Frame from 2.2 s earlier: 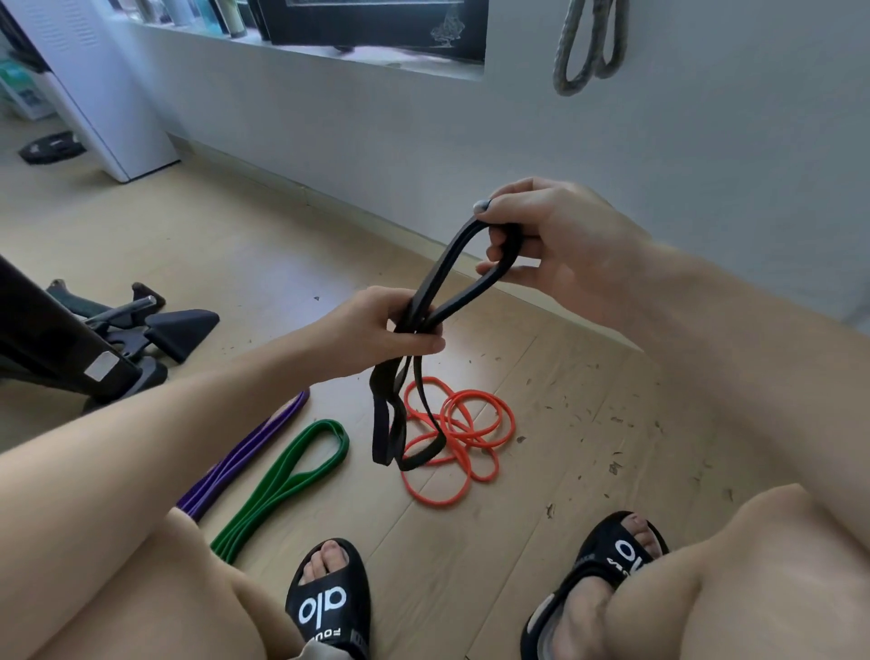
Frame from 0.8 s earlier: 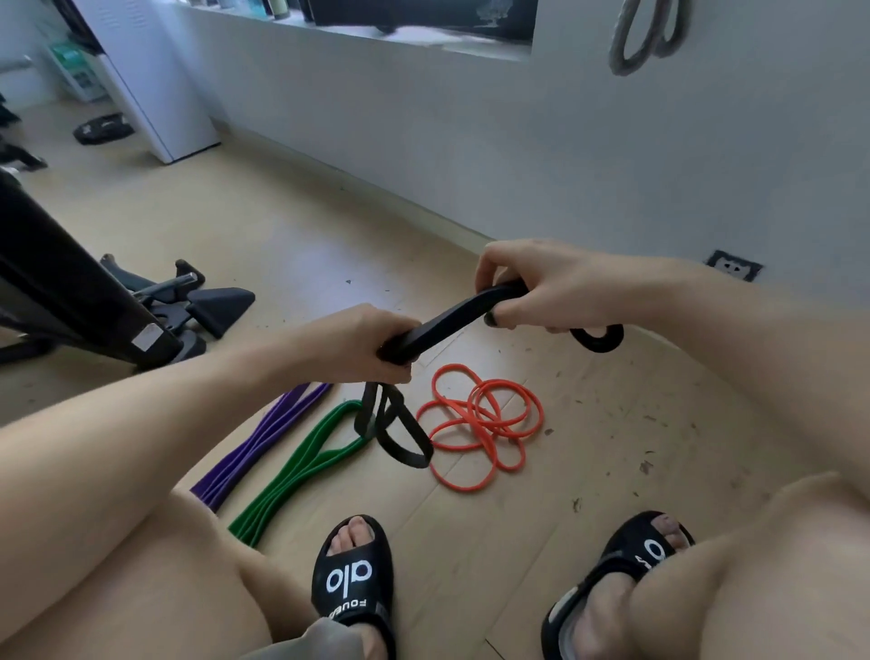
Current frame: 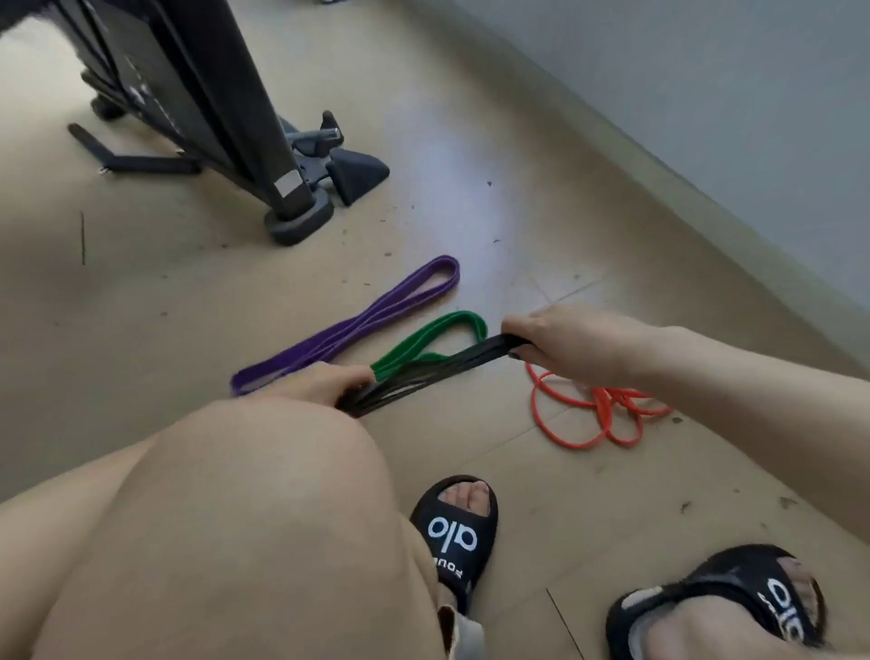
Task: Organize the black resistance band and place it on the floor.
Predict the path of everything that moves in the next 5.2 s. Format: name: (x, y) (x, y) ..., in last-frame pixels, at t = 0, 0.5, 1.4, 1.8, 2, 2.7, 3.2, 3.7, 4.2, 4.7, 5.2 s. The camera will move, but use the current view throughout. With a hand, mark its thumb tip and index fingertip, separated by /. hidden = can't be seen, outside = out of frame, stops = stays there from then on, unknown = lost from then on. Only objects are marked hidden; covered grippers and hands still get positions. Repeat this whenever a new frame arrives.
black resistance band: (438, 370) (396, 408) (386, 406) (386, 404) (384, 404) (387, 413) (389, 412) (386, 412) (385, 416) (386, 416) (391, 411)
left hand: (366, 428)/(370, 405) (350, 461)/(342, 462) (345, 466)/(326, 471) (365, 504)/(332, 454) (359, 500)/(337, 471) (347, 495)/(322, 483) (338, 514)/(332, 499) (317, 488)/(307, 473) (308, 497)/(299, 485) (302, 512)/(291, 503) (334, 506)/(318, 479)
right hand: (507, 344)/(515, 340) (460, 384)/(463, 382) (471, 383)/(462, 380) (456, 394)/(440, 381) (438, 396)/(435, 397) (454, 385)/(454, 388) (450, 387)/(455, 386) (449, 393)/(446, 375) (458, 395)/(461, 382) (471, 391)/(472, 381) (468, 401)/(458, 387)

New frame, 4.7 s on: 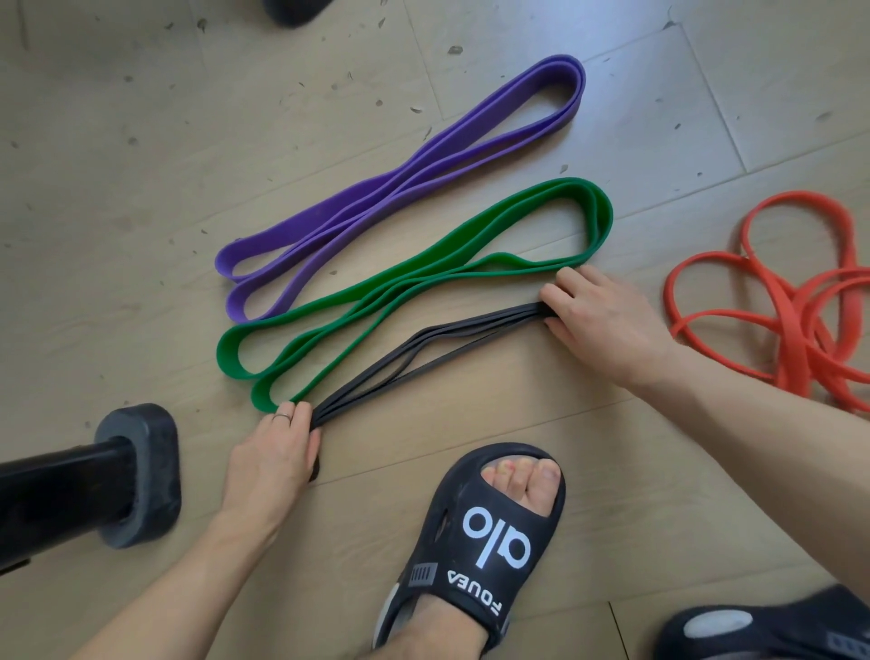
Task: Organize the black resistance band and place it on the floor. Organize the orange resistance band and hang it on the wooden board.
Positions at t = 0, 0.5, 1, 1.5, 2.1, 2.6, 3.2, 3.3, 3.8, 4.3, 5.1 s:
black resistance band: (424, 343) (430, 339) (435, 342) (449, 347) (543, 355) stops
orange resistance band: (788, 308) (788, 308) (788, 308) (814, 322) outside hidden hidden hidden hidden hidden hidden
left hand: (312, 440)/(296, 434) (349, 446)/(327, 416) (418, 411)/(409, 385) (554, 380)/(558, 351) unknown
right hand: (558, 321)/(564, 307) (552, 338)/(540, 314) (608, 317)/(615, 290) (742, 360)/(733, 353) unknown

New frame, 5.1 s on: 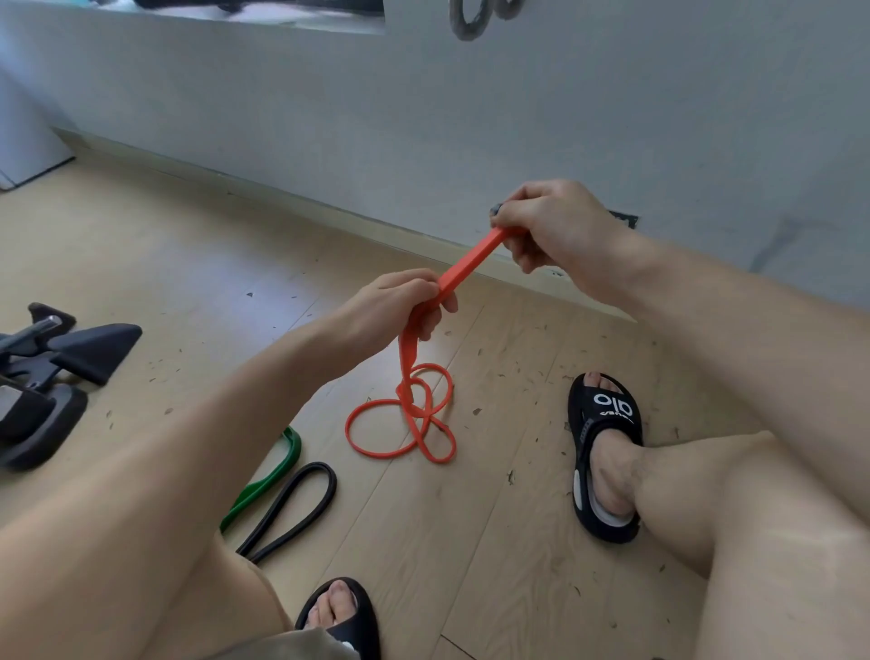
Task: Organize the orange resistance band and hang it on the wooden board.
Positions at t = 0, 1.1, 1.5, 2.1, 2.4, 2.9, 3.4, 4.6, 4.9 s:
orange resistance band: (409, 351) (421, 342) (421, 347) (392, 355) (401, 357) (403, 340) (374, 360) (399, 341) (390, 350)
left hand: (428, 290)/(452, 317) (429, 288)/(451, 316) (438, 290)/(448, 298) (438, 268)/(439, 309) (440, 272)/(447, 309) (431, 271)/(433, 312) (432, 274)/(426, 314) (427, 275)/(429, 325) (420, 272)/(419, 317)
right hand: (500, 217)/(495, 229) (457, 208)/(466, 219) (470, 213)/(479, 224) (478, 221)/(490, 239) (455, 224)/(453, 260) (448, 216)/(453, 227) (464, 229)/(465, 280) (445, 227)/(472, 276) (472, 214)/(490, 267)

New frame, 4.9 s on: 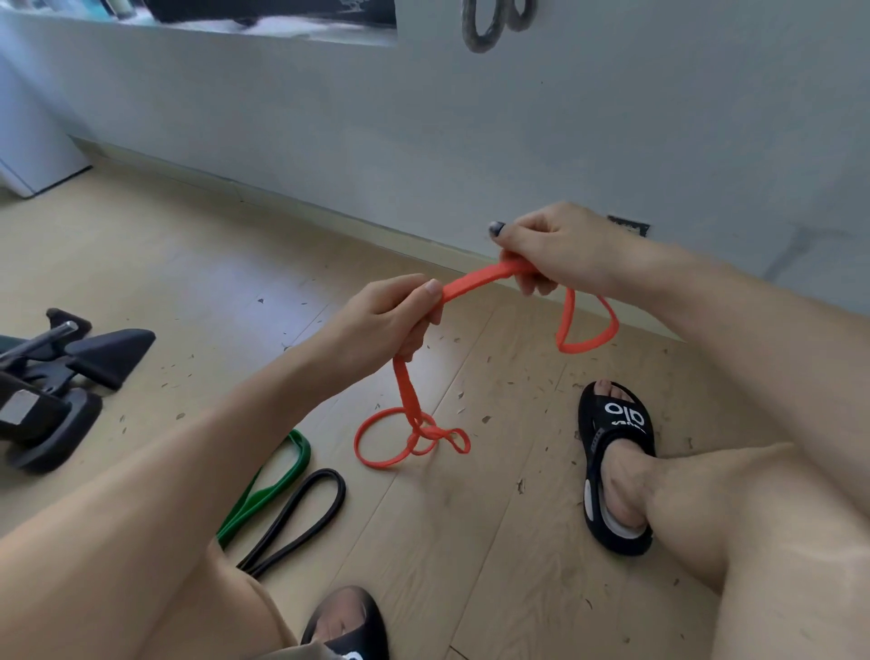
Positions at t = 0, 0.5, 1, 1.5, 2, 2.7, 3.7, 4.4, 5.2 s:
orange resistance band: (402, 359) (406, 363) (405, 353) (413, 353) (458, 296) (457, 299) (452, 296) (450, 314) (455, 292)
left hand: (433, 282)/(431, 327) (446, 293)/(443, 332) (444, 299)/(449, 333) (452, 300)/(453, 335) (444, 295)/(442, 337) (430, 306)/(445, 338) (419, 315)/(438, 340) (432, 310)/(449, 336) (433, 302)/(432, 344)
right hand: (486, 225)/(503, 277) (451, 242)/(487, 290) (466, 238)/(499, 284) (455, 248)/(482, 307) (471, 240)/(503, 286) (486, 243)/(515, 286) (487, 230)/(525, 279) (440, 281)/(479, 324) (459, 253)/(495, 297)

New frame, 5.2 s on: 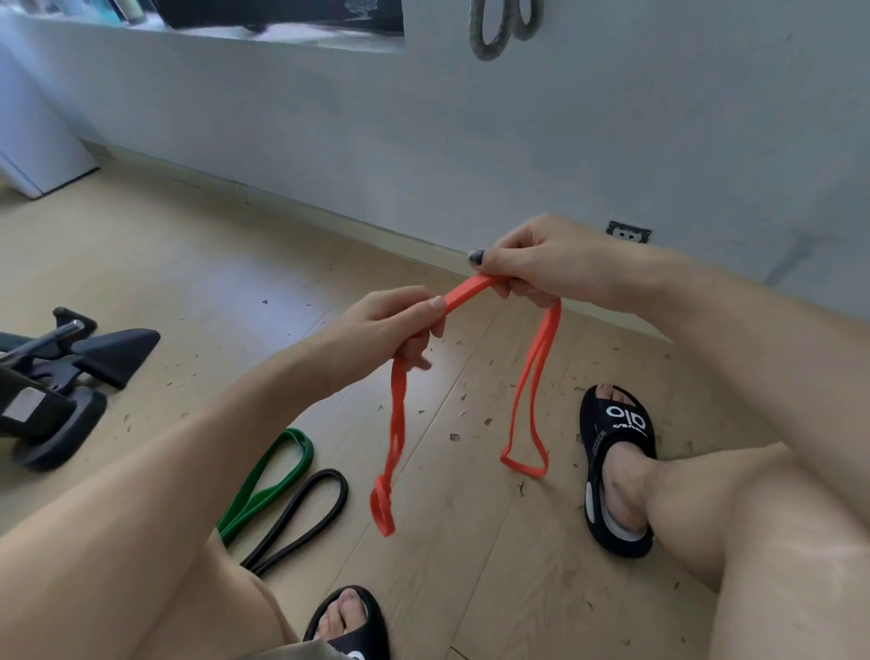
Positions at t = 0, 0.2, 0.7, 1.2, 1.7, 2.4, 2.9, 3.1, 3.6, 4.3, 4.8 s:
orange resistance band: (462, 293) (466, 292) (458, 289) (453, 301) (458, 297) (456, 289) (454, 287) (438, 300) (449, 299) (453, 291) (447, 289)
left hand: (440, 303)/(439, 343) (439, 302)/(435, 343) (435, 299)/(435, 339) (435, 296)/(447, 332) (424, 320)/(432, 321) (410, 303)/(409, 300) (414, 306)/(412, 306) (420, 305)/(422, 301) (416, 312)/(428, 324) (413, 313)/(412, 314) (401, 300)/(401, 305)
right hand: (466, 255)/(502, 298) (474, 253)/(506, 299) (459, 257)/(502, 291) (449, 276)/(476, 313) (465, 263)/(495, 298) (462, 258)/(501, 295) (465, 257)/(480, 296) (443, 279)/(455, 314) (464, 283)/(490, 313) (468, 272)/(509, 302) (467, 274)/(499, 307)

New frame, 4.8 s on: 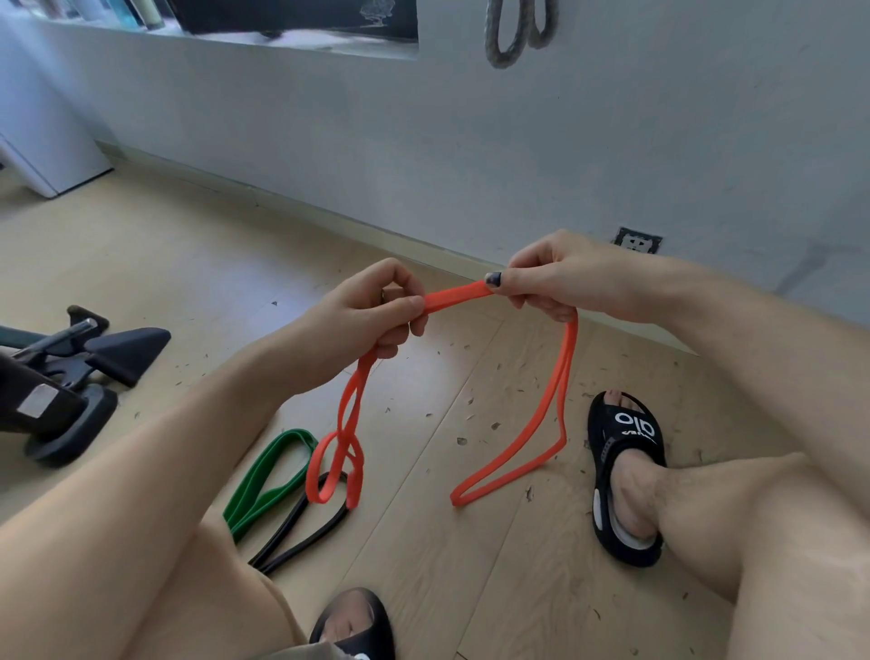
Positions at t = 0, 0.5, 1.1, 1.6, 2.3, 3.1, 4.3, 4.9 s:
orange resistance band: (462, 294) (449, 315) (461, 308) (451, 314) (457, 323) (446, 319) stops
left hand: (416, 304)/(416, 309) (434, 315)/(434, 330) (424, 327)/(437, 346) (429, 325)/(441, 354) (416, 326)/(428, 348) (403, 313)/(418, 338) (422, 331)/(427, 359) (421, 360)/(422, 357)
right hand: (482, 280)/(514, 312) (453, 296)/(471, 323) (477, 285)/(491, 310) (464, 311)/(473, 332) (468, 338)/(455, 330) (456, 329)/(448, 330) (460, 308)/(481, 336) (450, 296)/(467, 336)

